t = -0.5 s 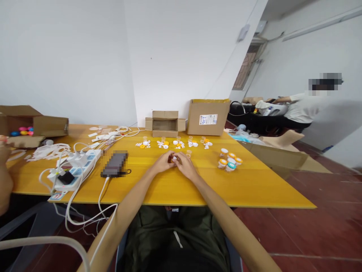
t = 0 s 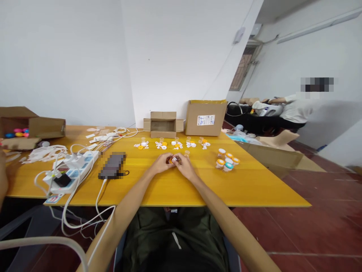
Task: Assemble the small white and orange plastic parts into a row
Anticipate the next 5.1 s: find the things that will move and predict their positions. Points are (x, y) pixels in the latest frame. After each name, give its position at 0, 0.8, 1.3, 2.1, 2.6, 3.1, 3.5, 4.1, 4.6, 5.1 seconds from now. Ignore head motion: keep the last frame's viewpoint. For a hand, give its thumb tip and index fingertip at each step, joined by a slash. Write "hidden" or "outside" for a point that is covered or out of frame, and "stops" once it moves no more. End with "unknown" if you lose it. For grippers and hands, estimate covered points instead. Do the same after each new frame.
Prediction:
orange plastic cap: (170, 160) (170, 161) (170, 161) (170, 161) (170, 160) (163, 159) hidden hidden hidden hidden
left hand: (175, 164)/(175, 161) (176, 165)/(173, 164) (176, 164)/(172, 164) (176, 165)/(172, 166) (174, 164)/(174, 162) (164, 163)/(167, 161) (171, 161)/(171, 161) (173, 157)/(170, 158) (173, 158)/(172, 159) (172, 160)/(174, 158)

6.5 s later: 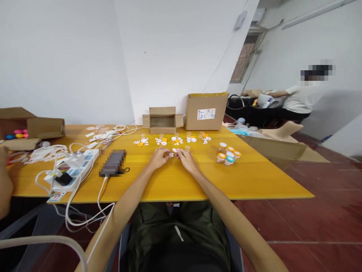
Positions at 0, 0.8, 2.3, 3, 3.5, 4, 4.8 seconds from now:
right hand: (174, 148)/(175, 157) (172, 153)/(171, 155) (172, 151)/(173, 159) (175, 149)/(176, 155) (176, 152)/(174, 155) (174, 155)/(171, 157) (180, 157)/(174, 157)

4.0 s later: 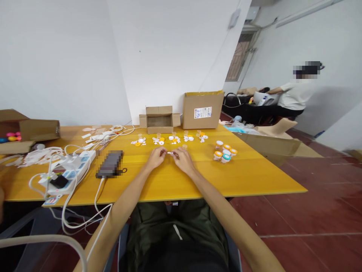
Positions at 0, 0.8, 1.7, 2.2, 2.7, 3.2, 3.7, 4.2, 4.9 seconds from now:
left hand: (164, 154)/(168, 154) (167, 158)/(174, 157) (167, 159)/(172, 157) (166, 158)/(172, 156) (165, 159)/(164, 155) (170, 160)/(171, 155) stops

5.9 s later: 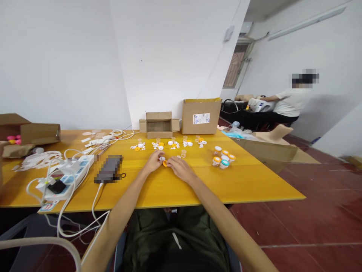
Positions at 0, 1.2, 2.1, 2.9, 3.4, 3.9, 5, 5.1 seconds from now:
white round plastic disc: (162, 159) (168, 161) stops
left hand: (161, 161)/(165, 156) (169, 166)/(170, 157) (170, 165)/(171, 161) (161, 163)/(168, 161) (169, 166)/(169, 164) (168, 166)/(168, 164) stops

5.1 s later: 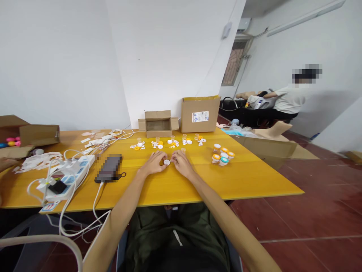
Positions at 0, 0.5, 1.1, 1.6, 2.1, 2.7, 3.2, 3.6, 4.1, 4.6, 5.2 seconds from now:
left hand: (166, 165)/(167, 162) (167, 165)/(166, 164) (168, 165)/(166, 164) (166, 164)/(167, 164) (163, 163)/(166, 165) (163, 163)/(165, 165) (163, 162)/(166, 165) (163, 163)/(165, 165) (164, 163)/(164, 165) (164, 156)/(165, 158) (165, 158)/(167, 160)
right hand: (171, 160)/(169, 162) (169, 161)/(168, 163) (169, 162)/(166, 163) (168, 161)/(166, 163) (167, 162)/(166, 163) (164, 165)/(163, 163) (164, 165)/(163, 163) (165, 165)/(163, 164) (165, 165)/(164, 164) (165, 163)/(164, 161) (170, 161)/(168, 163)

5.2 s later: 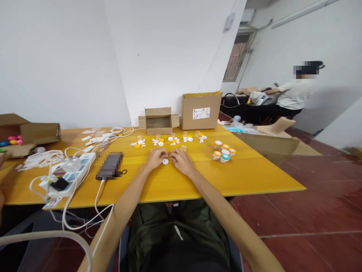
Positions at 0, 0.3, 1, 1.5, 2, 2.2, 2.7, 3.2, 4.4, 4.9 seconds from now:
right hand: (171, 158)/(168, 160) (170, 158)/(166, 159) (169, 158)/(166, 161) (168, 156)/(168, 159) (169, 155)/(169, 158) (169, 155)/(169, 157) (168, 154)/(167, 155) (164, 161)/(163, 156) (160, 166)/(162, 166) (165, 160)/(166, 162)

